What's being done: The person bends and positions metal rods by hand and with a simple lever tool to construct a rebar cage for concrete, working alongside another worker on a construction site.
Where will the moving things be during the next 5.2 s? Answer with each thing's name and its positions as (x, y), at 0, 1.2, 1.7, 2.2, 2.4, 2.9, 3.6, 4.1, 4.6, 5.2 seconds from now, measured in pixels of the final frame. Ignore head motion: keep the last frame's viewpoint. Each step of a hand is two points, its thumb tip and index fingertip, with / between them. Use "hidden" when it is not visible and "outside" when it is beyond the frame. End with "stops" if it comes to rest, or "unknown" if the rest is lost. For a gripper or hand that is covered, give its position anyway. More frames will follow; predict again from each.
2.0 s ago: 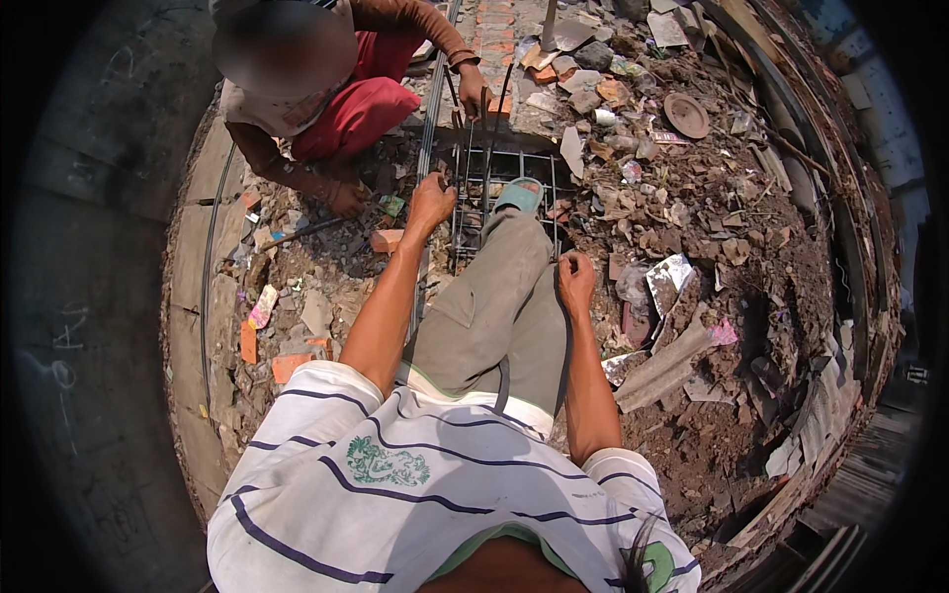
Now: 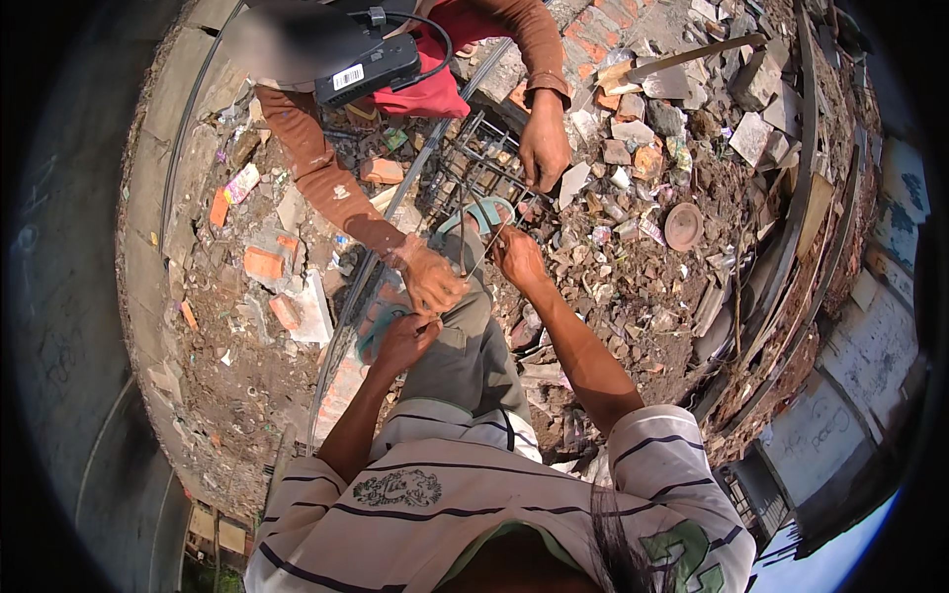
left hand: (435, 325)/(435, 323) (428, 288)/(428, 282) (364, 332)/(367, 330) (325, 397)/(331, 391) (299, 399)/(305, 399) (215, 337)/(222, 338) (182, 180)/(190, 184) (170, 215)/(177, 213) (179, 198)/(185, 203) (185, 197)/(186, 205)
right hand: (494, 240)/(499, 234) (496, 240)/(501, 230) (545, 318)/(555, 301) (562, 470)/(566, 463) (548, 459)/(554, 450) (432, 355)/(433, 359) (355, 360)/(356, 361) (371, 381)/(372, 378) (365, 379)/(363, 377) (357, 383)/(357, 380)

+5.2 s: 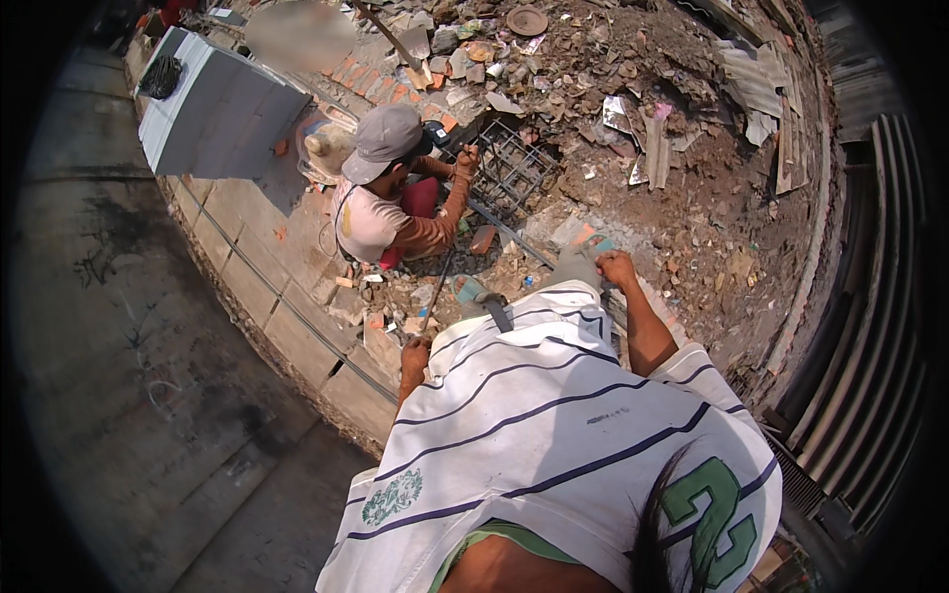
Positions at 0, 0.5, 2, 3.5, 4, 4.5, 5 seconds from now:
left hand: (426, 337)/(432, 341) (424, 330)/(428, 333) (432, 329)/(436, 331) (421, 329)/(424, 331) (411, 343)/(416, 343) (405, 339)/(409, 340) (406, 334)/(411, 333)
right hand: (597, 259)/(597, 261) (596, 259)/(597, 262) (604, 269)/(604, 273) (594, 264)/(594, 266) (589, 262)/(594, 265) (587, 266)/(594, 267) (595, 277)/(595, 281)

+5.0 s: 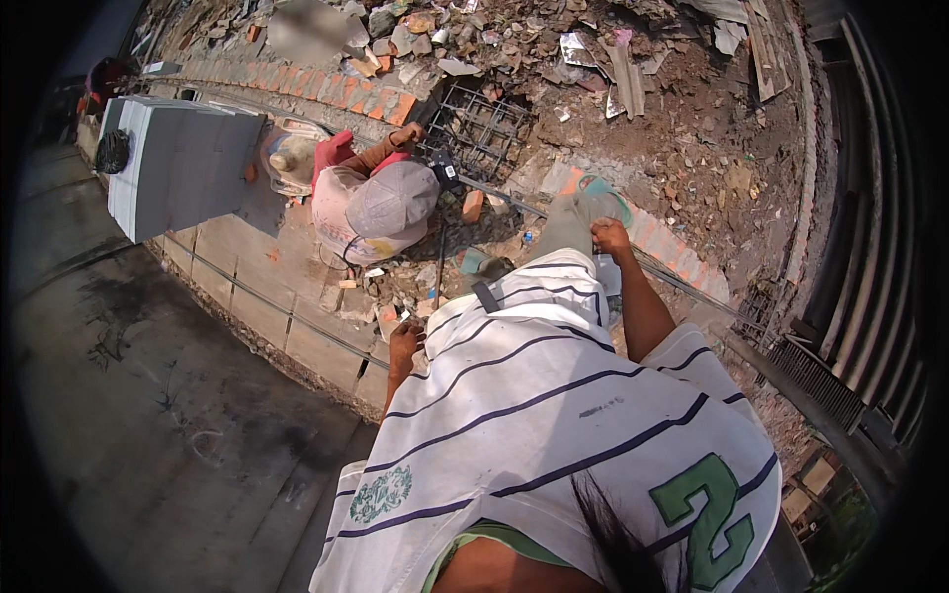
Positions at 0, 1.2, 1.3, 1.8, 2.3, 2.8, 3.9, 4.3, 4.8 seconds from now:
left hand: (415, 326)/(420, 324) (425, 318)/(431, 318) (425, 317)/(430, 316) (427, 324)/(433, 325) (416, 323)/(421, 322) (425, 296)/(431, 297) (426, 284)/(428, 285) (389, 328)/(395, 330) (345, 261)/(349, 259)
right hand: (591, 225)/(592, 228) (594, 222)/(595, 230) (594, 221)/(595, 228) (589, 218)/(594, 220) (585, 221)/(591, 221) (591, 219)/(595, 221) (593, 253)/(593, 256) (547, 243)/(548, 247) (479, 230)/(481, 231)

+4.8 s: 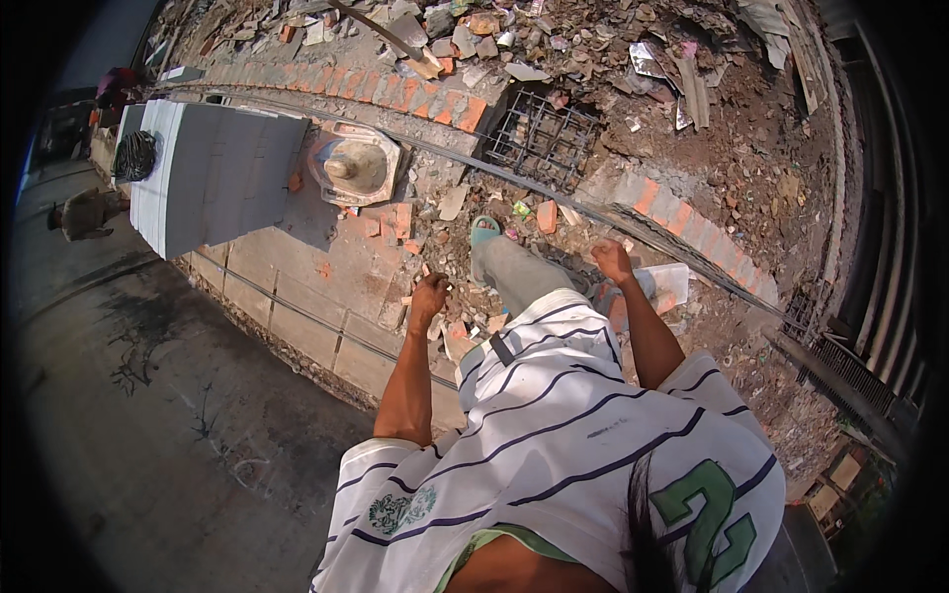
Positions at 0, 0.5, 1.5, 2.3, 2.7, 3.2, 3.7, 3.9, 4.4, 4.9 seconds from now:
left hand: (446, 281)/(447, 278) (415, 195)/(419, 196) (528, 108)/(534, 111) (541, 99)/(547, 111) (532, 140)/(546, 120) (540, 138)/(551, 119) (538, 140)/(541, 119) (537, 144)/(541, 121) stops
right hand: (592, 247)/(591, 247) (510, 195)/(512, 193) (516, 143)/(523, 142) (524, 118)/(526, 121) (522, 116)/(528, 119) (516, 117)/(535, 113) (517, 117)/(543, 108) (510, 114)/(539, 103) (515, 108)/(548, 100) (511, 120)/(550, 106)

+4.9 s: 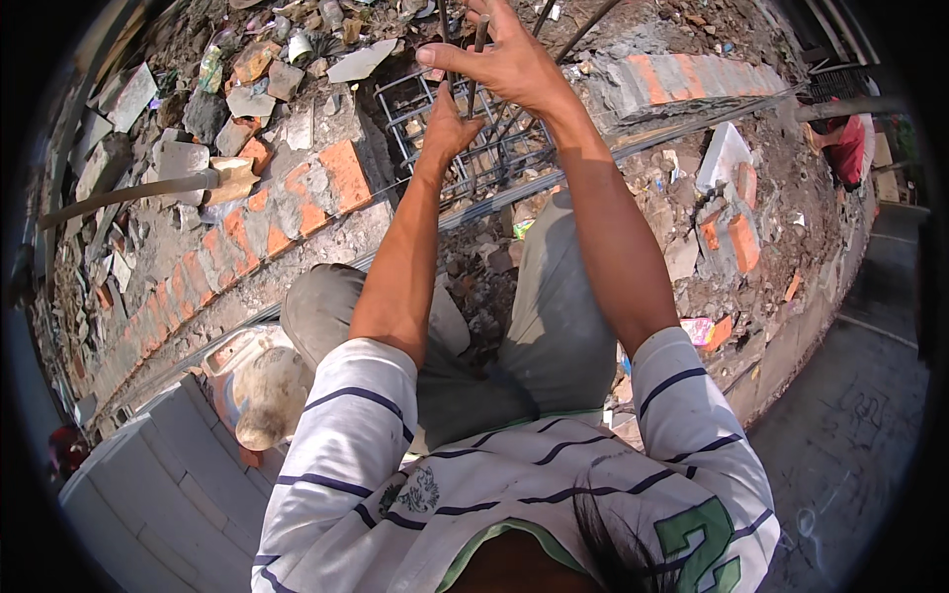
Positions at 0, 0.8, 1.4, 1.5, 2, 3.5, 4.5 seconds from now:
left hand: (484, 122)/(447, 81) (444, 92)/(443, 99) (488, 101)/(483, 109) (482, 103)/(480, 103) (480, 94)/(475, 101) (484, 95)/(477, 99) (447, 118)/(439, 102)
right hand: (433, 54)/outside (472, 67)/(486, 71) (454, 3)/(450, 36) outside/(448, 26) outside/(450, 12) (464, 56)/(483, 39) (552, 45)/(560, 53)

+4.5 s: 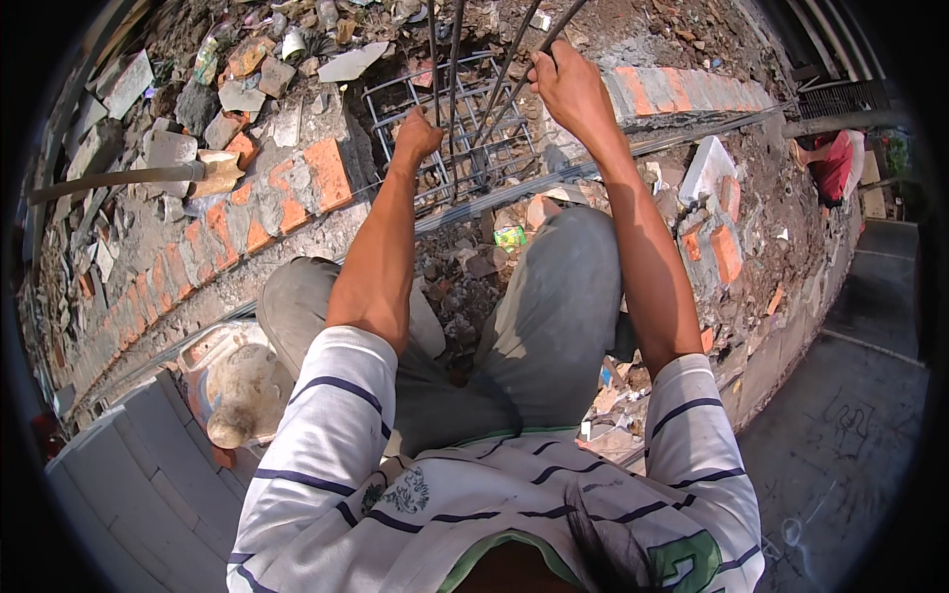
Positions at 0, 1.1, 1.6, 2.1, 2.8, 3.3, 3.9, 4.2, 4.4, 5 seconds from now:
left hand: (432, 126)/(425, 110) (448, 192)/(442, 194) (447, 193)/(440, 193) (448, 200)/(443, 198) (453, 209)/(450, 201) (459, 169)/(449, 154) (450, 162)/(450, 160) (450, 165)/(450, 155) (455, 169)/(450, 155) (462, 191)/(443, 180)
right hand: (538, 53)/(546, 62) (538, 62)/(547, 80) (544, 75)/(539, 73) (492, 172)/(501, 168) (487, 181)/(504, 174) (483, 181)/(500, 176) (484, 180)/(498, 175) (483, 182)/(497, 176) (485, 179)/(499, 174) (449, 79)/(447, 77)

